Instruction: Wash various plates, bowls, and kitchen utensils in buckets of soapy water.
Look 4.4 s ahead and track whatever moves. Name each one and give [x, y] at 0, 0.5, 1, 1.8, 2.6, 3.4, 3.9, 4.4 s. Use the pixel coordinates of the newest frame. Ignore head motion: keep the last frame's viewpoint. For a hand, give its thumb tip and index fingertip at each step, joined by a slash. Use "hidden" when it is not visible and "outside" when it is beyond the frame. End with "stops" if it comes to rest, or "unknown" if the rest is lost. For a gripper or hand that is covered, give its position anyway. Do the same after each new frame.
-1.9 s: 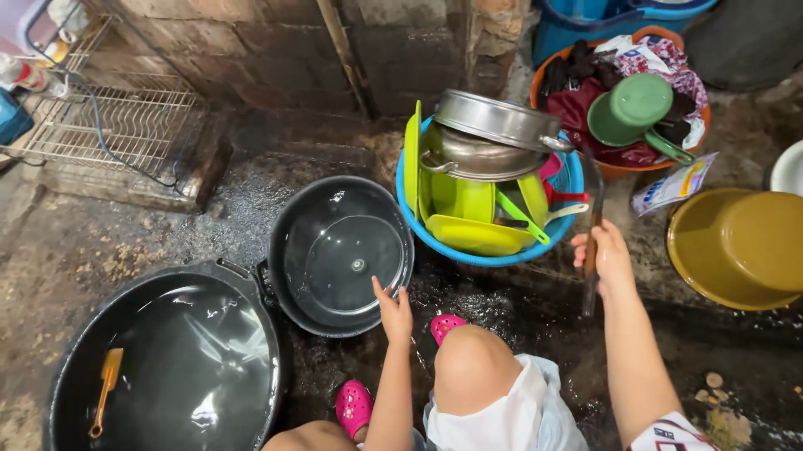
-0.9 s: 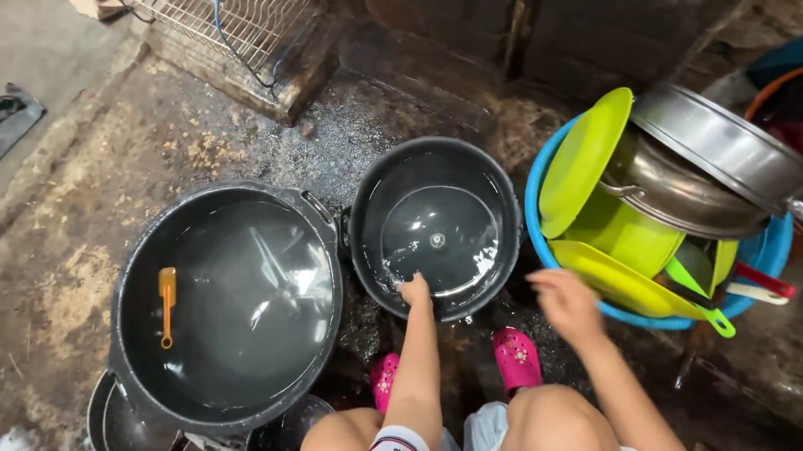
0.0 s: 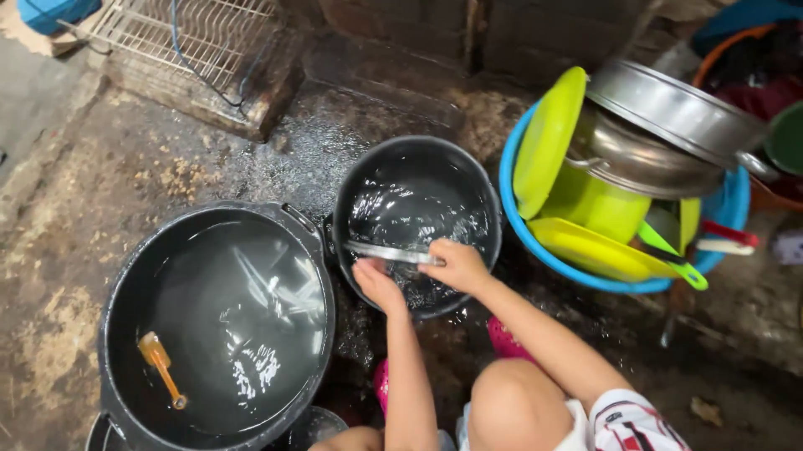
glass pot lid: [395, 254] [548, 275] [640, 277] [649, 266] [653, 251] [649, 228] [651, 228] [644, 231]
lime green squarish plate: [600, 252] [616, 240] [620, 200] [740, 162] outside outside [758, 172] [781, 183]
left hand: [361, 260]/[371, 259] [513, 268]/[464, 256] [608, 257]/[546, 245] [609, 235]/[572, 208] [610, 196]/[588, 197] [610, 163]/[585, 147] [614, 165]/[587, 149] [588, 141]/[589, 135]
right hand: [422, 269]/[439, 261] [597, 264]/[597, 260] [686, 199]/[687, 183] outside outside outside [758, 177]/outside [792, 195]/outside

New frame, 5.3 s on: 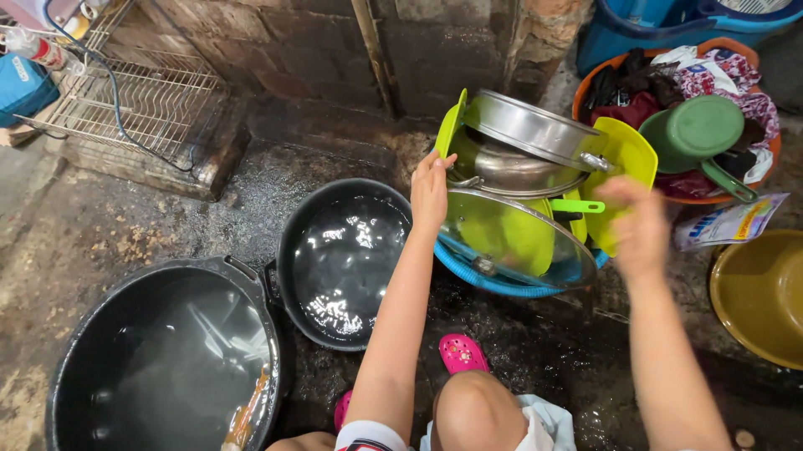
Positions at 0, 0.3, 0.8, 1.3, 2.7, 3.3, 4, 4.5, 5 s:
glass pot lid: [517, 242] [508, 241] [515, 224] [519, 223] hidden hidden hidden hidden hidden
orange spatula: [248, 411] [248, 411] [248, 411] [248, 411] [248, 411] [174, 318] [160, 336] [155, 353] [150, 377]
metal tongs: [205, 332] [205, 332] [205, 332] [205, 332] [205, 332] [205, 332] [205, 332] [205, 332] [200, 351]
bunch of metal cutlery: hidden hidden hidden hidden [267, 340] [267, 340] [268, 349] [264, 371] [268, 389]
left hand: [438, 161]/[452, 155] [431, 163]/[440, 152] [453, 182]/[445, 166] [463, 213]/[437, 178] [213, 382]/[189, 390] [245, 348]/[228, 360] [281, 363]/[270, 371] [256, 354]/[216, 354] [284, 385]/[277, 379]
right hand: [616, 211]/[616, 185] [556, 242]/[561, 238] [589, 217]/[584, 217] [582, 218]/[598, 197] [274, 316]/[280, 307] [284, 316]/[290, 306] [277, 347]/[263, 329] [263, 342]/[277, 325] [250, 371]/[268, 348]

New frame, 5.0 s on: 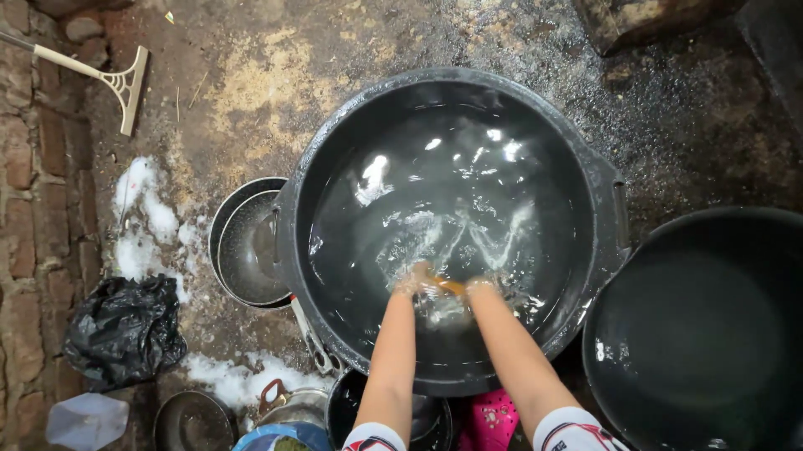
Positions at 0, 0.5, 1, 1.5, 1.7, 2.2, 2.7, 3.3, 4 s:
orange spatula: [448, 286] [416, 268] [408, 285] [422, 291] [431, 291] [433, 300] [563, 344] [691, 337] [769, 350]
metal tongs: [439, 216] [416, 226] [386, 233] [419, 248] [423, 251] [473, 262] [542, 277] [656, 425] hidden
bunch of metal cutlery: [442, 298] [424, 303] [413, 301] [426, 312] [437, 314] [440, 322] [568, 360] [660, 375] [678, 353]
left hand: [444, 292]/[435, 270] [402, 259]/[388, 249] [380, 261]/[373, 262] [424, 285]/[414, 284] [441, 300]/[436, 303] [452, 309]/[453, 317] [552, 322]/[542, 309] [670, 377]/[644, 335] [437, 259]/[421, 246]
right hand: [450, 275]/[477, 267] [438, 280]/[442, 278] [432, 307]/[421, 286] [427, 307]/[433, 283] [437, 321]/[442, 296] [456, 341]/[463, 318] [593, 397]/[597, 353] [653, 391]/[686, 345] [502, 269]/[520, 258]

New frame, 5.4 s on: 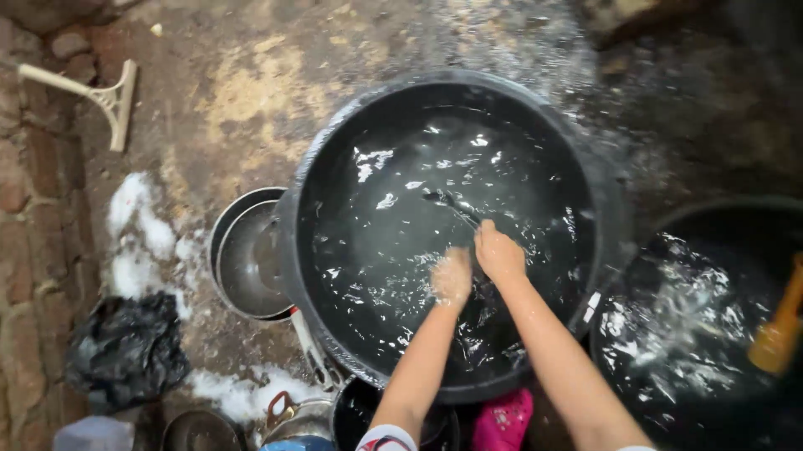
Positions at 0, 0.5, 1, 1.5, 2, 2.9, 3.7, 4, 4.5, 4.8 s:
metal tongs: hidden hidden hidden hidden [797, 346] outside outside outside hidden outside
left hand: [466, 251]/[461, 256] [594, 305]/[591, 303] [670, 340]/[659, 326] [588, 291]/[578, 283] [716, 380]/[676, 366] outside outside outside outside outside
right hand: [480, 233]/[488, 234] [632, 323]/[631, 322] [627, 362]/[632, 355] [665, 357]/[669, 344] [693, 306]/[694, 284] outside outside outside unknown

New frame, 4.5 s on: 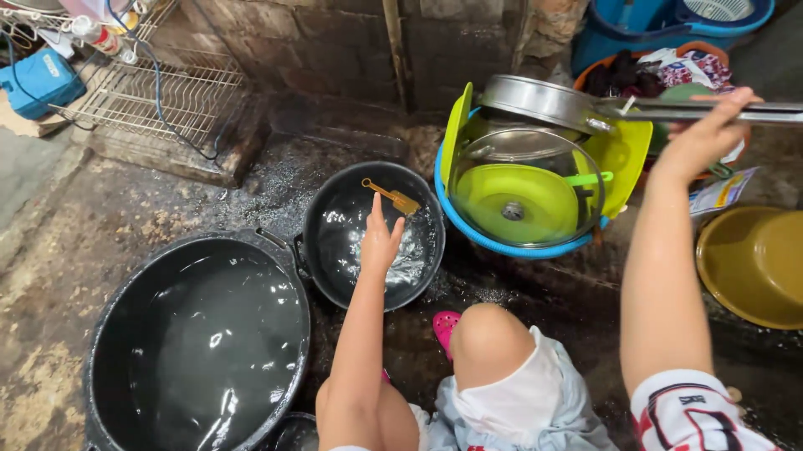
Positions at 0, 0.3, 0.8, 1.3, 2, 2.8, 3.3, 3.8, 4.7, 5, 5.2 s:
orange spatula: [393, 197] [393, 197] [393, 197] [393, 197] [388, 201] [396, 275] [408, 251] [396, 263] [409, 307] [403, 289] [400, 270]
metal tongs: [703, 111] [676, 123] [622, 131] hidden hidden hidden hidden hidden hidden hidden hidden
bunch of metal cutlery: [404, 261] [404, 261] [404, 261] [404, 261] [404, 261] [397, 282] [393, 273] [389, 287] [401, 294] [395, 278] [399, 285]
left hand: [403, 220]/[373, 192] [403, 220]/[375, 191] [409, 224]/[383, 195] [404, 230]/[380, 202] [378, 280]/[366, 282] [390, 283]/[382, 279] [377, 274]/[366, 278] [386, 271]/[390, 273] [417, 312]/[412, 313] [406, 295]/[393, 296] [390, 293]/[386, 302]
right hand: [750, 93]/[710, 97] [691, 95]/[667, 115] [623, 112]/[599, 134] [606, 115]/[610, 108] [398, 216]/[400, 194] [400, 259]/[403, 261] [404, 270]/[407, 238] [391, 278]/[391, 267] [425, 306]/[426, 302] [415, 273]/[412, 270] [414, 264]/[417, 261]

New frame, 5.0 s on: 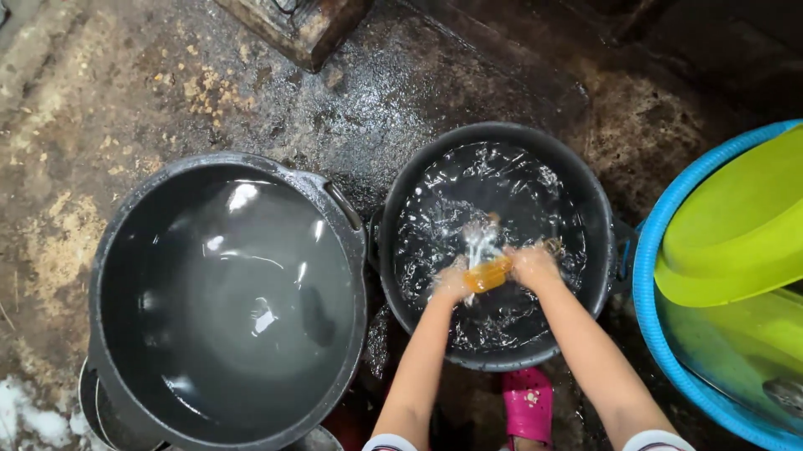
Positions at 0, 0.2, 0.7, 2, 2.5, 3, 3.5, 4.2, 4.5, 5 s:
orange spatula: [487, 273] [493, 249] [480, 242] [429, 270] [414, 268] [406, 270] [416, 271] [424, 267] [444, 263] [468, 284]
bunch of metal cutlery: [479, 248] [480, 256] [470, 271] [438, 263] [426, 265] [418, 252] [425, 256] [433, 252] [457, 251] [486, 273]
left hand: [487, 278]/[468, 264] [465, 258]/[454, 260] [484, 256]/[474, 251] [452, 265]/[453, 268] [436, 264]/[435, 261] [432, 269]/[432, 263] [439, 268]/[438, 264] [448, 260]/[447, 255] [470, 254]/[468, 263] [499, 273]/[495, 272]
right hand: [510, 260]/[506, 251] [515, 251]/[520, 245] [471, 267]/[478, 239] [507, 258]/[501, 248] [506, 260]/[501, 250] [475, 222]/[475, 211] [434, 208]/[440, 201] [464, 267]/[465, 262] [516, 304]/[521, 288] [574, 339]/[587, 328]

